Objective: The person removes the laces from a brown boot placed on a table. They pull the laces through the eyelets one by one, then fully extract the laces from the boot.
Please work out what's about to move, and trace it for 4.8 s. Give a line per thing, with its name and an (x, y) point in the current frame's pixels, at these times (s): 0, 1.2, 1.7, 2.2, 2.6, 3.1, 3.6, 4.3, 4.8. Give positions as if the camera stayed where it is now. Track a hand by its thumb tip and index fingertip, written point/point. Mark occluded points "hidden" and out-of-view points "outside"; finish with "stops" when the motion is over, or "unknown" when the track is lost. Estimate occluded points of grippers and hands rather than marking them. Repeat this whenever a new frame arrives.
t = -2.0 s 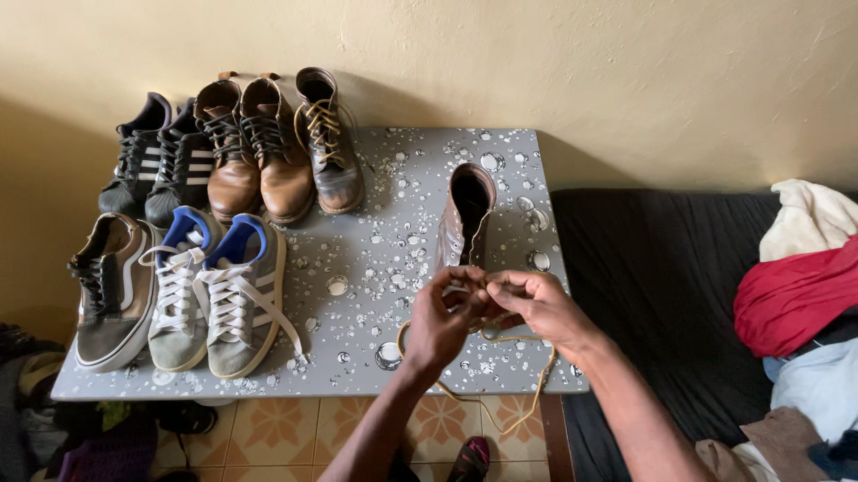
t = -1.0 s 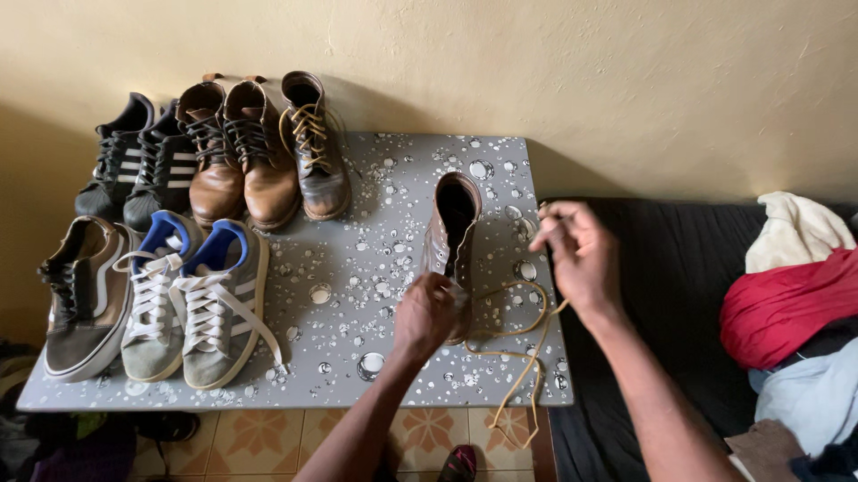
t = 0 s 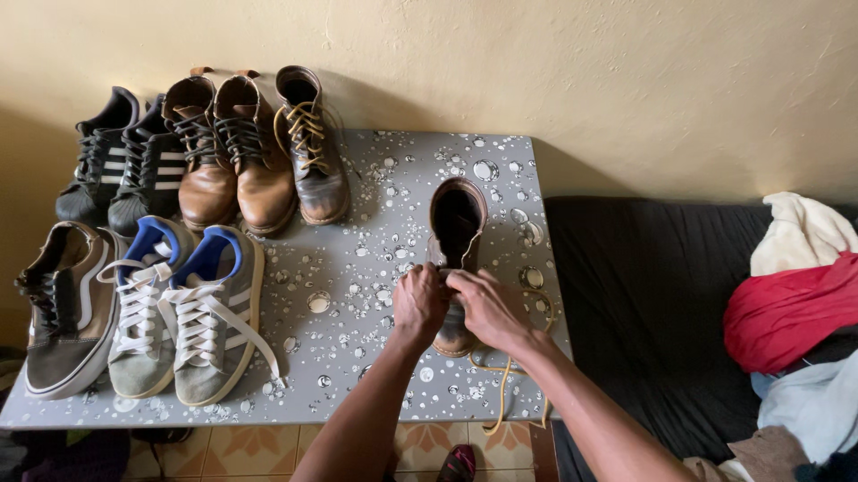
tan boot lace: (511, 368) (520, 377) (521, 375) (497, 372) (501, 364) (494, 364) (495, 365) (495, 372) (441, 343)
left hand: (442, 289)/(432, 280) (417, 283)/(422, 282) (416, 285)/(422, 285) (415, 290)/(422, 289) (421, 290)/(428, 289) (422, 289)/(428, 288) (427, 293)/(428, 288) (426, 294)/(425, 299) (290, 244)/(290, 258)
right hand: (465, 298)/(449, 288) (492, 295)/(483, 290) (492, 290)/(490, 291) (444, 294)/(445, 295) (441, 289)/(442, 291) (439, 287)/(441, 291) (448, 287)/(445, 288) (430, 282)/(444, 287) (439, 280)/(450, 293)

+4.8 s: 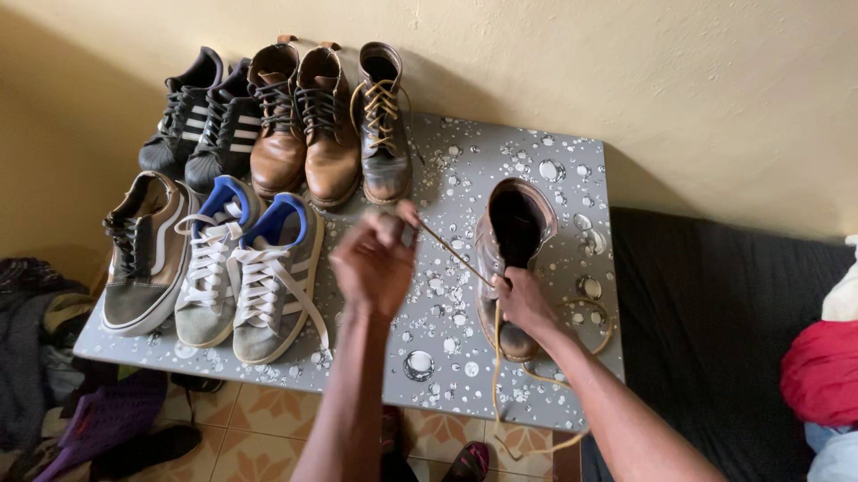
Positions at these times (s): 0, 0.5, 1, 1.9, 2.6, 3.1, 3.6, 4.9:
tan boot lace: (499, 341) (466, 289) (504, 278) (588, 298) (499, 298) (484, 308) (481, 311) (427, 317)
left hand: (373, 223)/(372, 237) (279, 162)/(275, 178) (531, 275)/(529, 243) (448, 301)/(462, 276) (460, 269)/(461, 293) (455, 280)/(449, 300) (462, 296)/(456, 319) (506, 299)/(500, 284)
right hand: (495, 278)/(505, 292) (491, 287)/(500, 284) (549, 262)/(525, 232) (845, 246)/(816, 224) (567, 300)/(554, 297) (578, 290)/(568, 281) (513, 323)/(497, 316) (522, 311)/(520, 306)

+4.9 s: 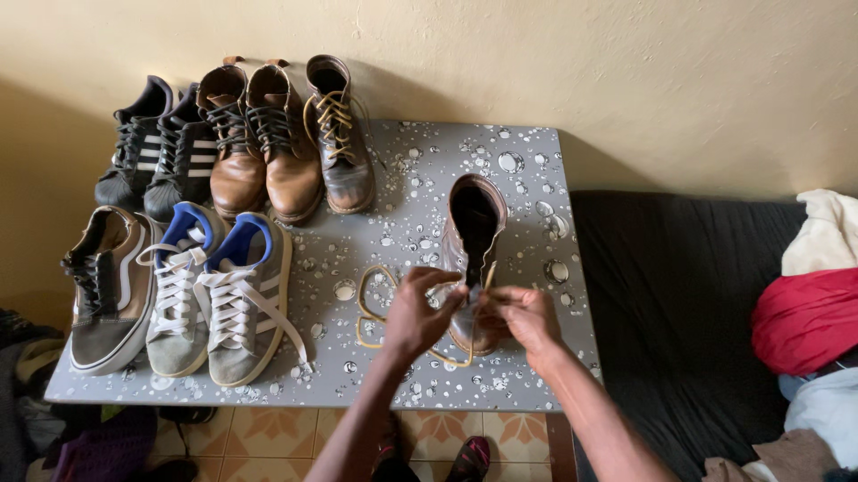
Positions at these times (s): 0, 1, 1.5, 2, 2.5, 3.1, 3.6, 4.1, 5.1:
dark brown leather boot: (473, 257) (477, 252) (480, 251) (481, 252) (490, 254) (490, 254) (489, 256) (483, 258) (493, 259)
tan boot lace: (389, 319) (392, 313) (396, 309) (396, 309) (398, 306) (408, 292) (484, 289) (513, 292) (465, 285)
left hand: (462, 292)/(457, 278) (484, 282)/(484, 281) (489, 284)/(488, 287) (484, 283)/(488, 285) (479, 307)/(488, 282) (474, 319)/(429, 299) (472, 319)/(428, 305) (467, 327)/(410, 287) (457, 323)/(406, 321)
right hand: (482, 302)/(480, 298) (499, 290)/(500, 286) (506, 295)/(497, 286) (505, 292)/(498, 287) (499, 284)/(506, 282) (512, 285)/(514, 304) (725, 242)/(729, 259) (845, 195)/(842, 203) (557, 297)/(533, 276)

